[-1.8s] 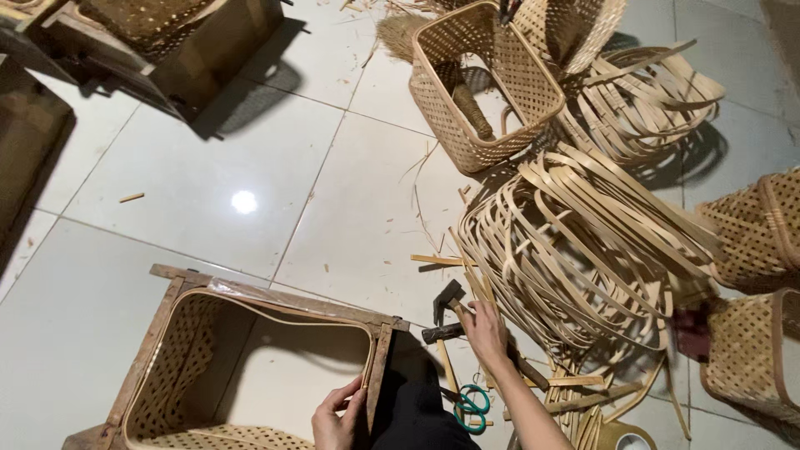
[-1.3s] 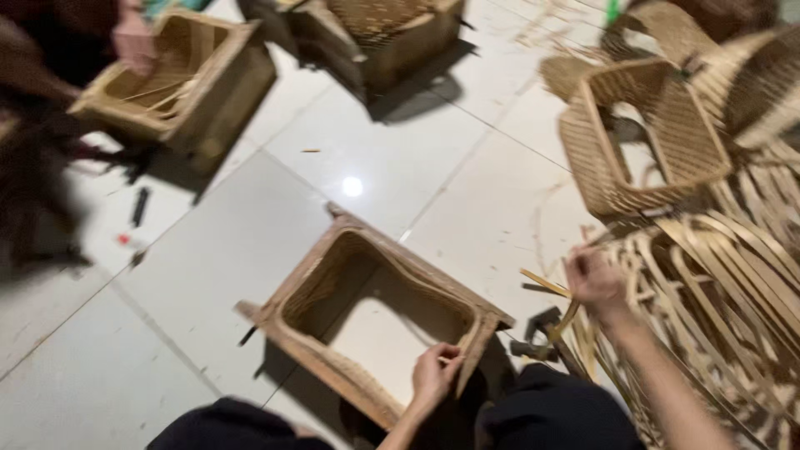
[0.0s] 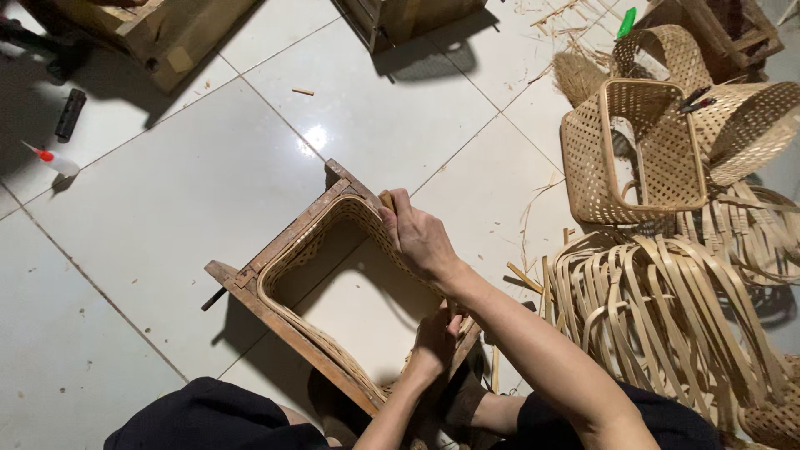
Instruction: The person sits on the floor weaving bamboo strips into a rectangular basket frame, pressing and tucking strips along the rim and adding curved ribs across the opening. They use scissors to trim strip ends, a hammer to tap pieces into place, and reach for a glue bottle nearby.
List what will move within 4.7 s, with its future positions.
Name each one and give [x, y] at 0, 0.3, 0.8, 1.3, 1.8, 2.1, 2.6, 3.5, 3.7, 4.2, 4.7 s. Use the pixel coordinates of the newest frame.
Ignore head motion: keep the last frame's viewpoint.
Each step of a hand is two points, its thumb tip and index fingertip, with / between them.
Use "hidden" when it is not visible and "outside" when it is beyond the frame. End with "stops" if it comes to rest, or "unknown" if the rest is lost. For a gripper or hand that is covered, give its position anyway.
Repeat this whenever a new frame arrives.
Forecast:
wooden mold frame with woven basket: [356, 292] [358, 285] [358, 278] [350, 267] [381, 283] [381, 295] [379, 281] [382, 280] [387, 281] [388, 300] [384, 300]
bamboo brace strip: [422, 252] [410, 250] [398, 251] [390, 244] [403, 248] stops
bamboo brace strip: hidden hidden hidden hidden hidden hidden [550, 298] [549, 280] [506, 242] [402, 279] [385, 285]
left hand: [458, 314]/[462, 310] [451, 296]/[448, 294] [439, 276]/[434, 283] [418, 268]/[416, 245] [443, 259]/[436, 257] [472, 339]/[464, 330] [457, 350]/[453, 336] [462, 341]/[457, 330] [464, 331]/[444, 302] [444, 348]/[452, 336] [435, 337]/[435, 325]
right hand: [385, 207]/[391, 204] [370, 209]/[374, 200] [360, 210]/[355, 198] [338, 201]/[340, 204] [417, 234]/[412, 208] [508, 238]/[507, 225] [547, 293]/[553, 284] [560, 241]/[564, 237] [528, 202]/[525, 200] [394, 250]/[389, 247] [339, 252]/[352, 251]

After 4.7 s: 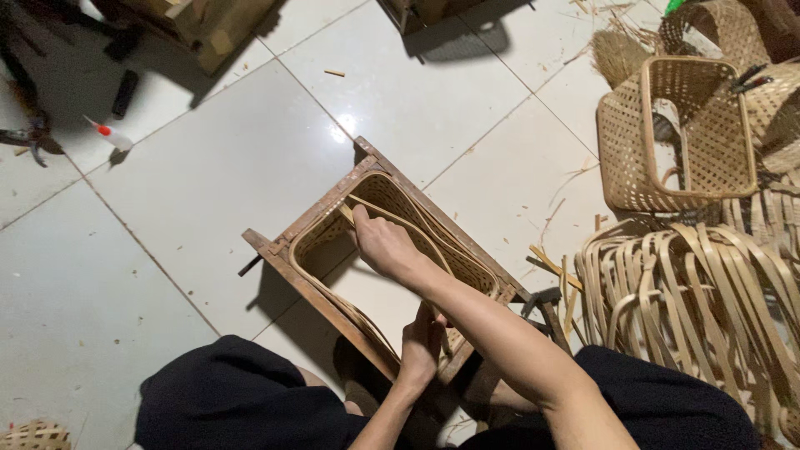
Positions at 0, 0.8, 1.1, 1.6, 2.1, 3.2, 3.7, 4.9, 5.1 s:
wooden mold frame with woven basket: [394, 275] [384, 246] [388, 259] [399, 255] [421, 226] [457, 180] stops
bamboo brace strip: [400, 269] [394, 246] [398, 239] [402, 201] stops
left hand: [443, 313]/[444, 303] [418, 258]/[417, 247] [376, 251]/[375, 243] [97, 415]/[82, 393] [378, 304]/[372, 263] [473, 260]/[473, 231] [510, 248]/[506, 245] [514, 242]/[505, 242] [516, 243]/[506, 243]
right hand: [351, 226]/[365, 226] [342, 217]/[344, 210] [411, 274]/[414, 270] [422, 359]/[420, 334] [555, 234]/[556, 211] [523, 249]/[526, 242] [522, 245]/[525, 243] [518, 259]/[521, 240] [519, 259]/[521, 239]

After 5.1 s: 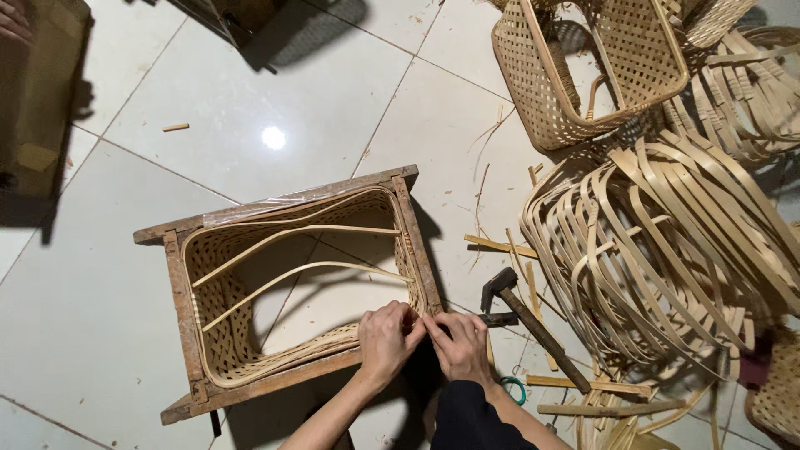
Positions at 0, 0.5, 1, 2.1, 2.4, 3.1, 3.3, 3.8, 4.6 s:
hammer with wooden handle: [531, 323] [531, 323] [531, 323] [531, 323] [531, 323] [532, 312] [534, 306] [484, 348] [482, 332]
left hand: [420, 320]/[409, 323] [420, 319]/[412, 322] [421, 318]/[412, 320] [419, 326]/[417, 317] [389, 333]/[386, 316] [363, 362]/[353, 318] [364, 359]/[352, 316] [363, 361]/[351, 319] [367, 357]/[348, 321]
right hand: [432, 336]/[425, 313] [442, 315]/[428, 305] [437, 315]/[433, 307] [471, 310]/[463, 310] [491, 325]/[484, 327] [513, 300]/[524, 291] [524, 291]/[523, 289] [467, 356]/[462, 328] [473, 341]/[464, 313]

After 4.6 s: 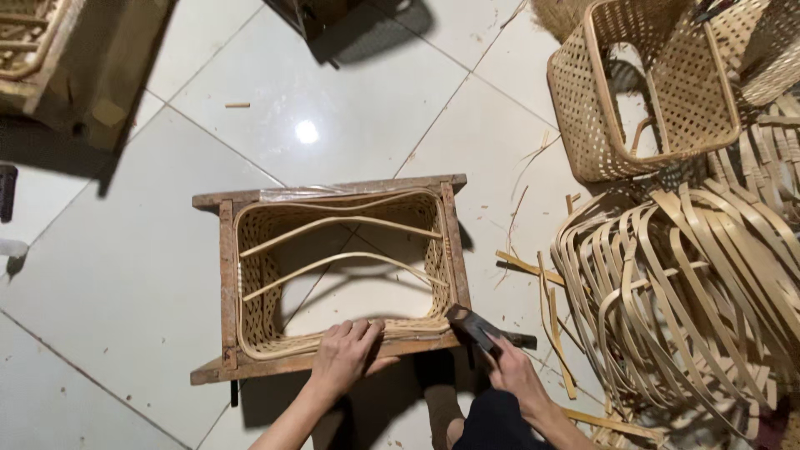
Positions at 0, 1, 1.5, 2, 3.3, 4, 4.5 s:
hammer with wooden handle: [502, 356] [523, 357] stops
left hand: [391, 361]/[377, 323] [379, 327]/[363, 327] [375, 319]/[359, 320] [376, 333]/[372, 313] [402, 362]/[396, 329] [347, 220]/[350, 201] [350, 207]/[352, 199]
right hand: [496, 364]/[489, 334] [446, 315]/[448, 316] [446, 320]/[446, 312] [441, 318]/[433, 306] [494, 378]/[497, 376] [496, 276]/[492, 267] [430, 198]/[428, 178]

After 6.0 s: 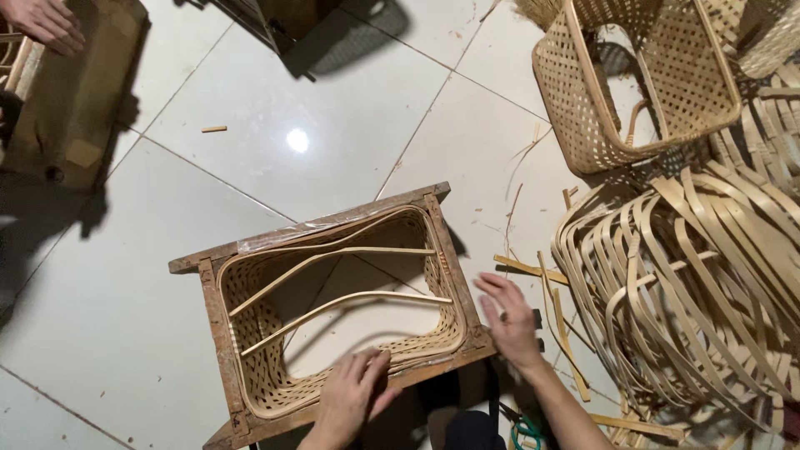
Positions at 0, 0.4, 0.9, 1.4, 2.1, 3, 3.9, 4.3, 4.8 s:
wooden mold frame with woven basket: [338, 315] [336, 326] [354, 318] [355, 319] [355, 314] [336, 298] [329, 316] [357, 315] [362, 300]
bamboo brace strip: [326, 254] [326, 254] [326, 254] [326, 254] [326, 254] [344, 275] [567, 352] [553, 262] [553, 262]
bamboo brace strip: [342, 297] [342, 297] [342, 297] [342, 297] [342, 297] [349, 283] [546, 357] [607, 398] [607, 398]
left hand: [396, 387]/[382, 351] [401, 403]/[388, 362] [406, 403]/[396, 357] [408, 402]/[398, 353] [305, 333]/[263, 311] [250, 352]/[208, 322] [252, 373]/[204, 348] [358, 322]/[359, 291] [456, 253]/[434, 234]
right hand: [483, 301]/[475, 288] [537, 368]/[533, 356] [542, 375]/[544, 358] [541, 373]/[541, 357] [486, 330]/[483, 312] [241, 341]/[259, 321] [465, 267]/[458, 254] [513, 365]/[521, 353] [535, 398]/[538, 382]

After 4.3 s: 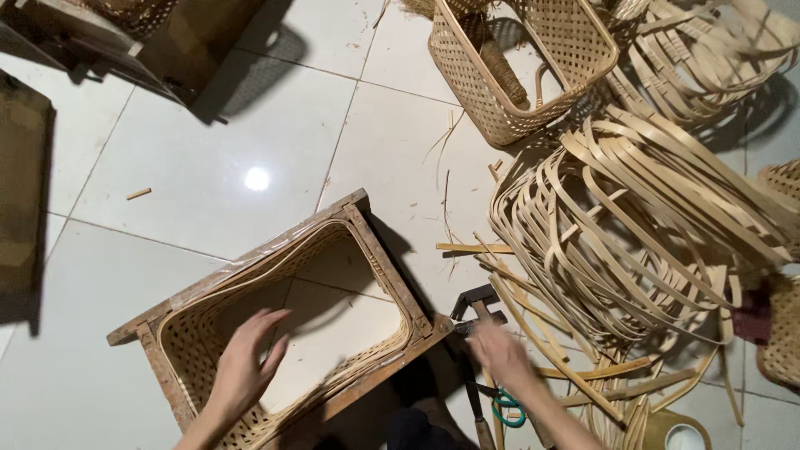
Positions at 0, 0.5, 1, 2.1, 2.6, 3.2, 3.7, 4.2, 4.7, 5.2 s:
wooden mold frame with woven basket: [285, 335] [294, 318] [297, 317] [277, 313] [280, 309] [281, 307] [274, 318] [277, 320] [278, 316] [279, 313]
hammer with wooden handle: [500, 340] [509, 323] stops
knife with dark blade and wooden handle: [479, 410] [479, 410] [491, 382] [440, 287] [442, 263] [443, 264] [457, 339] [462, 339] [480, 320] [473, 333]
left hand: [288, 341]/[283, 310] [380, 247]/[359, 234] [340, 240]/[324, 219] [297, 232]/[266, 225] [300, 231]/[268, 225] [297, 231]/[267, 222] [386, 262]/[364, 257] stops
right hand: [472, 341]/[477, 327] [501, 367]/[501, 351] [472, 358]/[484, 339] [373, 243]/[384, 248] [369, 234]/[381, 243] [372, 238]/[382, 245] [402, 293]/[410, 294] [412, 299]/[415, 298] [404, 286]/[403, 294] [407, 292]/[412, 297]

